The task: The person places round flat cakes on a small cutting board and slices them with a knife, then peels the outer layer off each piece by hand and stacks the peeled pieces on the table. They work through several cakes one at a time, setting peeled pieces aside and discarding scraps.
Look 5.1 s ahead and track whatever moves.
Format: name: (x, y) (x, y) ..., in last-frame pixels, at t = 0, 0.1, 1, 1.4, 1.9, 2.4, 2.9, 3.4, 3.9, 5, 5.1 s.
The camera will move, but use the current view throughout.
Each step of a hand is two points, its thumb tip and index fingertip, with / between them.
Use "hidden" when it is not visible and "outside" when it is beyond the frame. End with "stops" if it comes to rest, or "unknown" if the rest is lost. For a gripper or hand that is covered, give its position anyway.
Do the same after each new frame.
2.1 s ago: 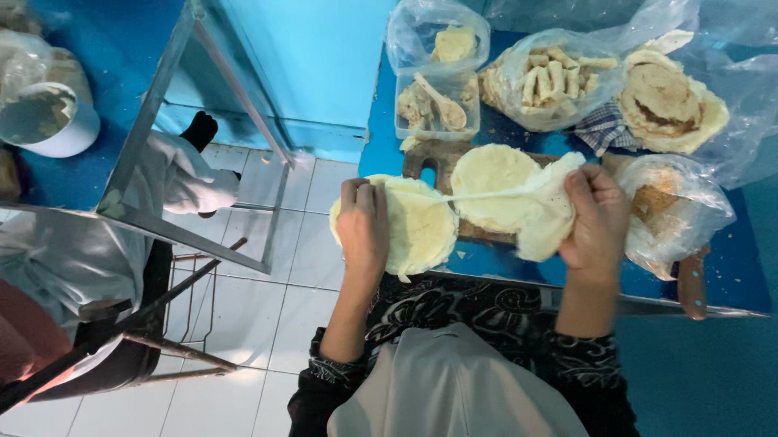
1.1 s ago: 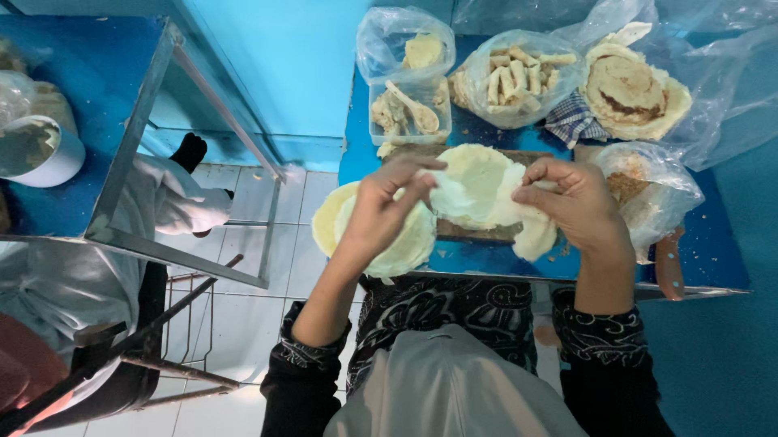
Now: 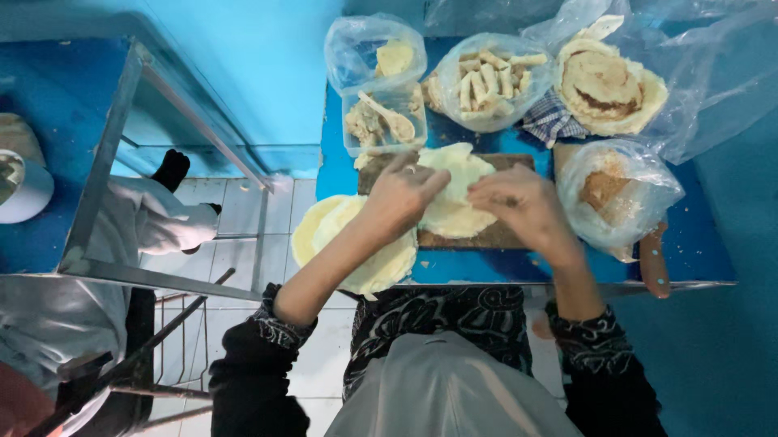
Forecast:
thin round pale pastry sheet: hidden hidden hidden hidden hidden hidden hidden hidden (373, 241) (382, 225) (383, 227)
small torn pastry scrap: hidden hidden hidden hidden hidden hidden hidden (415, 230) (546, 163) stops
stack of round yellowish pastry sheets: (362, 245) (362, 245) (362, 245) (362, 245) (362, 245) (362, 245) (362, 245) (362, 245) (362, 245) (347, 240) (347, 239)
left hand: (429, 192)/(443, 179) (430, 209)/(443, 193) (410, 215)/(434, 204) (409, 212)/(421, 208) (426, 228)/(421, 219) (429, 230)/(419, 215) (423, 254)/(415, 213) (408, 234)/(407, 223) (327, 251)/(320, 231) (382, 255)/(369, 237) (373, 249)/(367, 236)
right hand: (479, 205)/(476, 197) (475, 225)/(470, 217) (470, 237)/(460, 230) (471, 238)/(460, 232) (470, 244)/(467, 241) (491, 182)/(492, 169) (459, 221)/(460, 199) (417, 242)/(420, 212) (546, 168)/(544, 144) (401, 239)/(396, 237) (401, 238)/(393, 234)

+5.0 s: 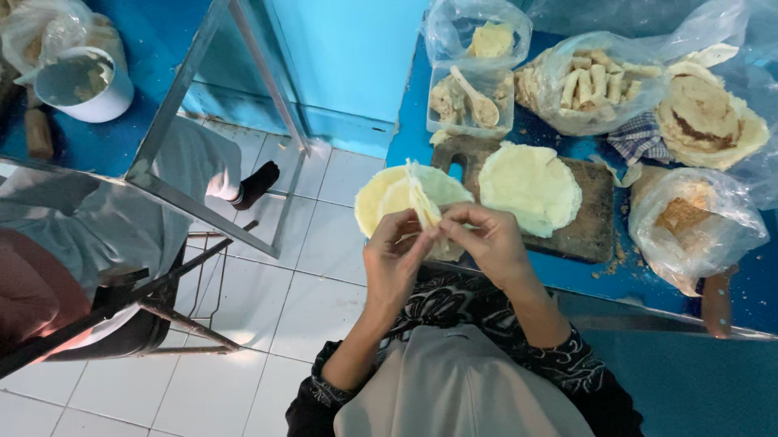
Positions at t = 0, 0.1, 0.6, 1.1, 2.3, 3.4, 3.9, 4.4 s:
thin round pale pastry sheet: (435, 206) (436, 209) (431, 211) (429, 222) (617, 207) (466, 224) (479, 233) (479, 235)
left hand: (428, 236)/(418, 216) (420, 228)/(415, 214) (425, 252)/(417, 224) (414, 253)/(409, 229) (406, 220)/(387, 192) (443, 243)/(459, 216) (426, 232)/(462, 222) (461, 229)/(458, 208)
right hand: (449, 225)/(443, 222) (450, 224)/(442, 219) (440, 247)/(438, 237) (454, 232)/(446, 232) (618, 208)/(621, 186) (490, 226)/(484, 217) (525, 224)/(510, 205) (505, 231)/(506, 217)

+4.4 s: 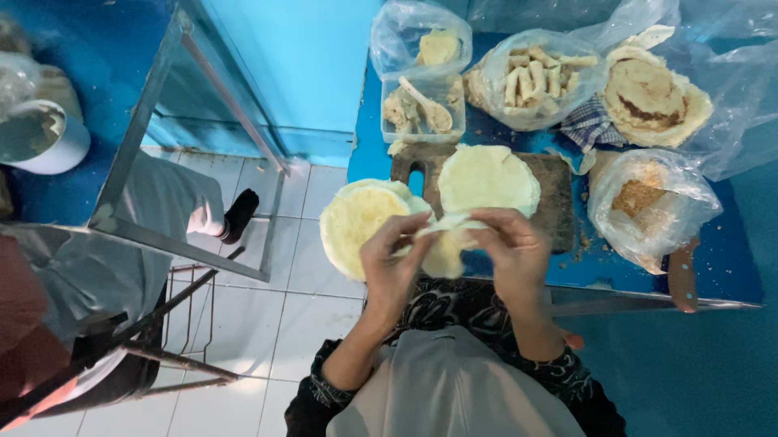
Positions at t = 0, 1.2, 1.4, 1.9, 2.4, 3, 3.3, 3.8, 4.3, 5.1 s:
thin round pale pastry sheet: (446, 239) (556, 228) (626, 181) (484, 181) (485, 185) (493, 180) (493, 180) hidden hidden hidden
thin round pale pastry sheet: (442, 242) (383, 235) (320, 241) (338, 251) (335, 257) (381, 232) (465, 234) (483, 186) (487, 188) (491, 188)
left hand: (433, 234)/(427, 213) (341, 209)/(348, 210) (297, 220)/(305, 220) (310, 235)/(316, 239) (307, 240)/(314, 242) (359, 212)/(366, 207) (461, 207)/(466, 214) (465, 155)/(457, 162) (462, 173)/(460, 149) (321, 226)/(317, 211)
right hand: (478, 230)/(477, 216) (598, 206)/(572, 193) (648, 159)/(647, 144) (502, 223)/(488, 206) (518, 226)/(515, 213) (518, 233)/(520, 221) (522, 226)/(496, 196) (505, 167)/(507, 148) (505, 168)/(520, 143) (406, 271)/(398, 259)

